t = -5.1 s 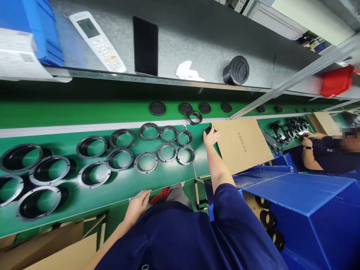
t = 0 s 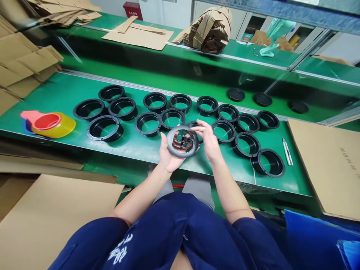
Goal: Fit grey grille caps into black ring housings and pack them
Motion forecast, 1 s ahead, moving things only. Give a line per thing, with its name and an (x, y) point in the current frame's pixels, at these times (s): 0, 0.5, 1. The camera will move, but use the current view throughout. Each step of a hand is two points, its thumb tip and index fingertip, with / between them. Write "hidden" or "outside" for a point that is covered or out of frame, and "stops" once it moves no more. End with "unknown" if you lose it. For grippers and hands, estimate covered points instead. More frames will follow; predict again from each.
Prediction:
grey round grille cap: (183, 141) (180, 148) (183, 155)
left hand: (163, 131)/(181, 125) (159, 136)/(181, 133) (171, 141)/(189, 140)
right hand: (205, 130)/(191, 130) (204, 145)/(189, 140) (175, 172)/(178, 139)

